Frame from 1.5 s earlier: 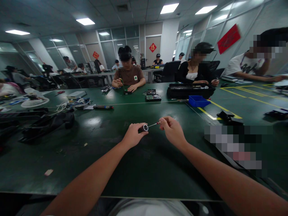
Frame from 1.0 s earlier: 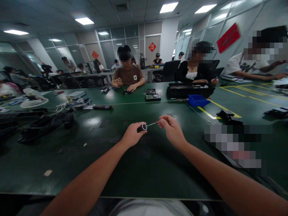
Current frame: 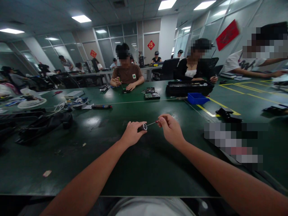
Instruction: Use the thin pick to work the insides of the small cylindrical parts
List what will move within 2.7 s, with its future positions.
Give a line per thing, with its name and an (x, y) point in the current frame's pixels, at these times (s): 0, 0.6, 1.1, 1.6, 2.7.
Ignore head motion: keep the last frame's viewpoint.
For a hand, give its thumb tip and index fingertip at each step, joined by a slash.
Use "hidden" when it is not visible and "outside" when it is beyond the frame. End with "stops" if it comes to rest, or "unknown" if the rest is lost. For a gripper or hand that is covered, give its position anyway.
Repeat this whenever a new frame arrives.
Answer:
small black cylinder with silver rim: (143, 128) (143, 128) (143, 129) (144, 130) (151, 131)
left hand: (146, 131)/(147, 123) (146, 132)/(147, 124) (146, 133)/(148, 125) (146, 133)/(148, 126) (153, 134)/(154, 131)

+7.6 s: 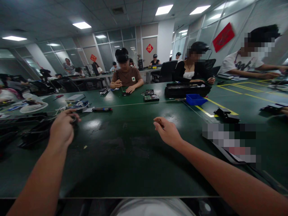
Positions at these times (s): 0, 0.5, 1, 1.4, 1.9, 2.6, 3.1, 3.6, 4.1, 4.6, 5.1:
small black cylinder with silver rim: (74, 119) (142, 127) stops
left hand: (75, 119)/(76, 111) (143, 131)/(143, 122) (142, 132)/(143, 123) (143, 132)/(144, 124) (143, 132)/(144, 124) (144, 133)/(147, 125) stops
right hand: (155, 123)/(153, 121) (153, 124)/(155, 126) (157, 121)/(156, 119) (156, 122)/(154, 121) (155, 124)/(153, 123) (160, 116)/(160, 120) (158, 118)/(157, 121) (156, 121)/(155, 125) (158, 121)/(156, 121) (162, 115)/(161, 120) (159, 117)/(158, 120)

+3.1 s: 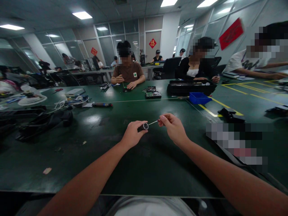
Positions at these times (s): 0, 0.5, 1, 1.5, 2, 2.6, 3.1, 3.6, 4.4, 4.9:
right hand: (161, 116)/(160, 119) (159, 119)/(157, 123) (160, 119)/(158, 118) (165, 113)/(164, 117) (162, 115)/(160, 118) (161, 114)/(160, 122) (158, 117)/(161, 128) (157, 119)/(158, 124) (162, 116)/(160, 118) (163, 114)/(162, 117)

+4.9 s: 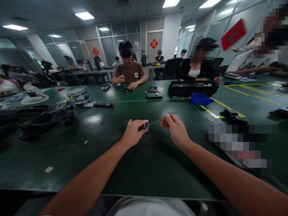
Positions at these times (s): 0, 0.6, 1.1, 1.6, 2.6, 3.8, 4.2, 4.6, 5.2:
right hand: (165, 115)/(163, 118) (161, 120)/(160, 120) (162, 120)/(158, 121) (165, 114)/(163, 118) (161, 120)/(160, 123) (162, 117)/(161, 121) (161, 121)/(160, 124) (161, 123)/(156, 121) (167, 112)/(166, 116)

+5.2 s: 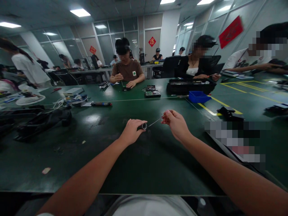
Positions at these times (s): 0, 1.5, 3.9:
left hand: (144, 129)/(147, 122) (145, 132)/(149, 130) unknown
right hand: (165, 110)/(164, 114) (160, 116)/(157, 115) (157, 118)/(155, 118)

